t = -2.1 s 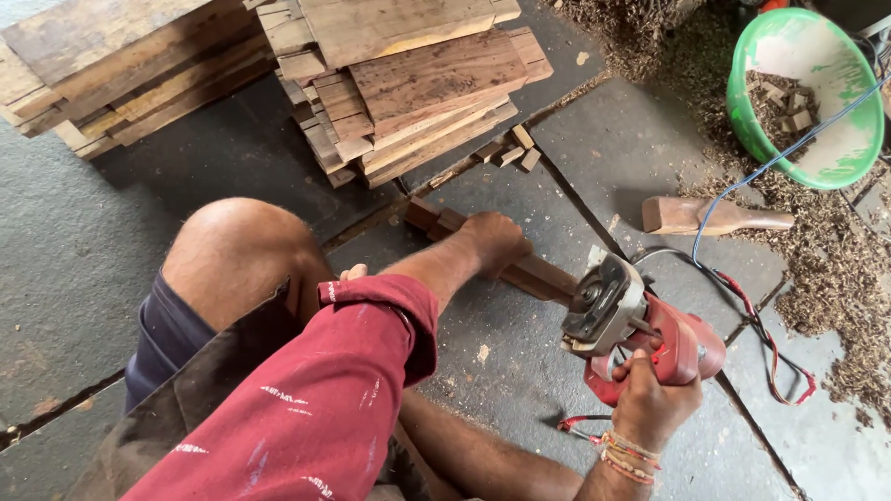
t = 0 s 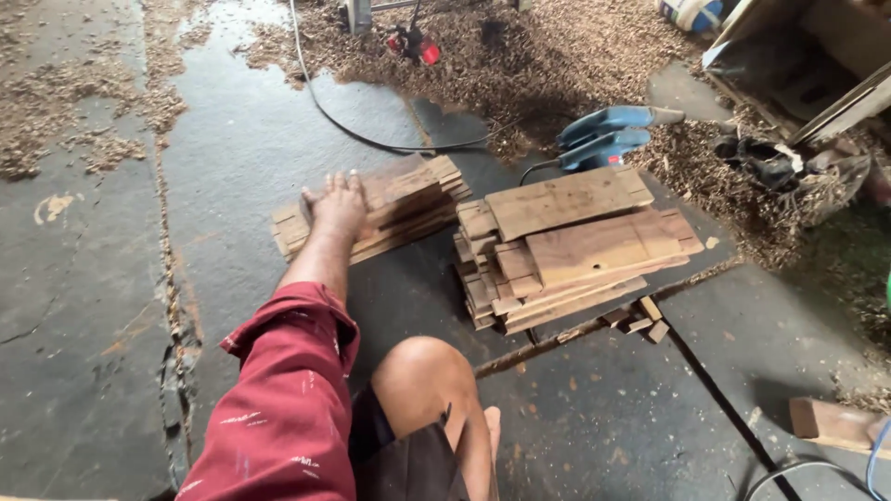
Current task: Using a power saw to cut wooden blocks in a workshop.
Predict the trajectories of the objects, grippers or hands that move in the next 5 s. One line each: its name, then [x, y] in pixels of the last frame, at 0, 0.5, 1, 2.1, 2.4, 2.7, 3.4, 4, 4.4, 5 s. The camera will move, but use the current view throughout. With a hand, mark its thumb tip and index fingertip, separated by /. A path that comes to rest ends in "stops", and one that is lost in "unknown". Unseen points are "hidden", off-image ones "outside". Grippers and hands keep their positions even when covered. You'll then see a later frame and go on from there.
wooden plank with a dark-stained face: [369, 199] [489, 201] [630, 423] [600, 393] [593, 388] [598, 388] [634, 368] [621, 414] [615, 406] [614, 399]
left hand: [370, 234]/[350, 172] [425, 263]/[448, 206] [629, 414]/[636, 408] [614, 400]/[615, 400] [609, 395]/[606, 397] [610, 387]/[596, 392] [633, 397]/[611, 346] [637, 452]/[643, 414] [621, 439]/[638, 412] [623, 412]/[626, 410]

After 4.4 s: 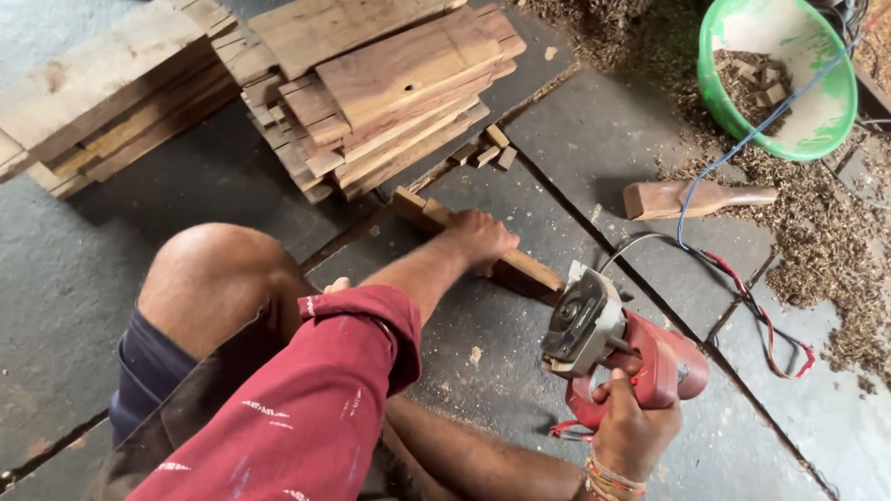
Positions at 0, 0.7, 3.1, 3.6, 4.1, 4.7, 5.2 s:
red power saw: [620, 348] [609, 312] hidden hidden hidden [657, 395] [639, 377]
wooden plank with a dark-stained face: [480, 246] [477, 240] [375, 8] stops
pale wide wooden plank: [95, 72] [95, 72] [118, 110] [188, 146] [492, 265] [498, 256] [476, 247]
left hand: [490, 275]/[502, 247] [490, 251]/[493, 248] [174, 186]/[92, 131] [176, 242]/[143, 131] [455, 270]/[462, 242] [476, 260]/[494, 230] [467, 261]/[473, 239]
right hand: [619, 371]/[627, 367] [618, 335]/[634, 319] unknown

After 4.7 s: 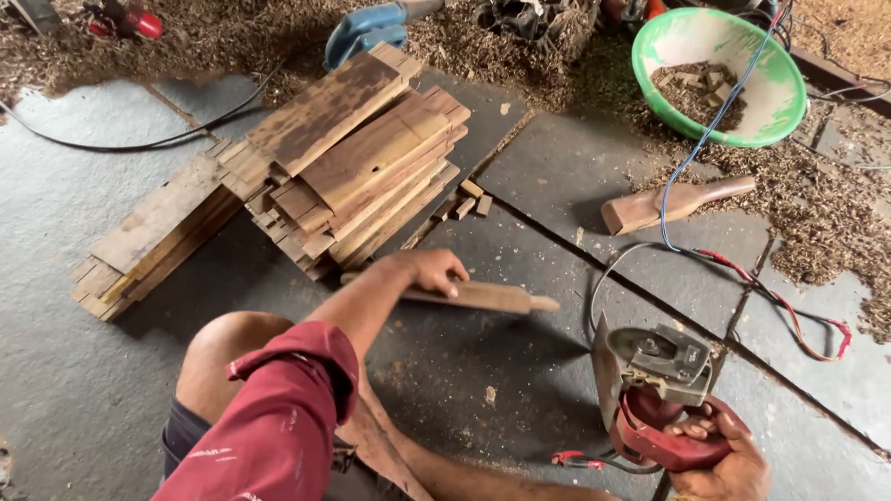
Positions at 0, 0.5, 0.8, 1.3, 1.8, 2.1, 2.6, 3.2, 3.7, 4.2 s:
red power saw: [664, 397] [620, 380] [582, 343] [568, 318] [568, 303] [581, 351] [691, 401] [705, 397] [606, 340] [593, 320]
pale wide wooden plank: [459, 292] [445, 288] [435, 288] [432, 287] [436, 291] [435, 287] [478, 295] [469, 294] [454, 285] [452, 286]
left hand: [455, 300]/[468, 269] [445, 303]/[447, 282] [436, 293]/[444, 282] [435, 289]/[441, 284] [435, 293]/[445, 288] [440, 292]/[446, 278] [468, 311]/[494, 264] [473, 315]/[480, 297] [460, 285]/[469, 282] [455, 283]/[469, 283]
right hand: [728, 416]/[708, 401] [641, 409]/[652, 378] [587, 363]/[591, 354] [577, 340]/[587, 321] [573, 319]/[585, 298] [595, 369]/[613, 341] [701, 430]/[709, 420] [717, 436]/[734, 420] [611, 358]/[617, 351] [603, 337]/[612, 321]

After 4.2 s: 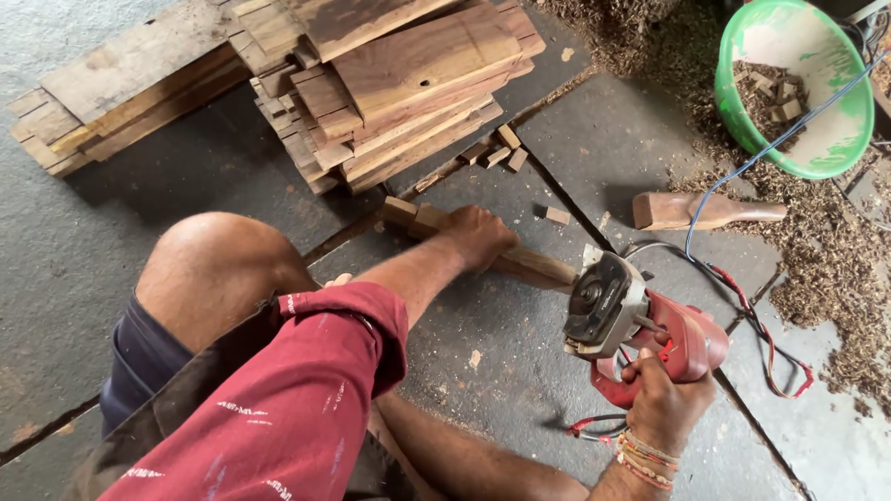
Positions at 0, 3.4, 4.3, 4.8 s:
pale wide wooden plank: [483, 245] [482, 56] stops
grey-brown wooden plank: [132, 67] [155, 130] [483, 209] [514, 249]
left hand: [493, 245]/[505, 249] [166, 183]/[139, 88] [408, 225]/[432, 186] [492, 264]/[522, 225]

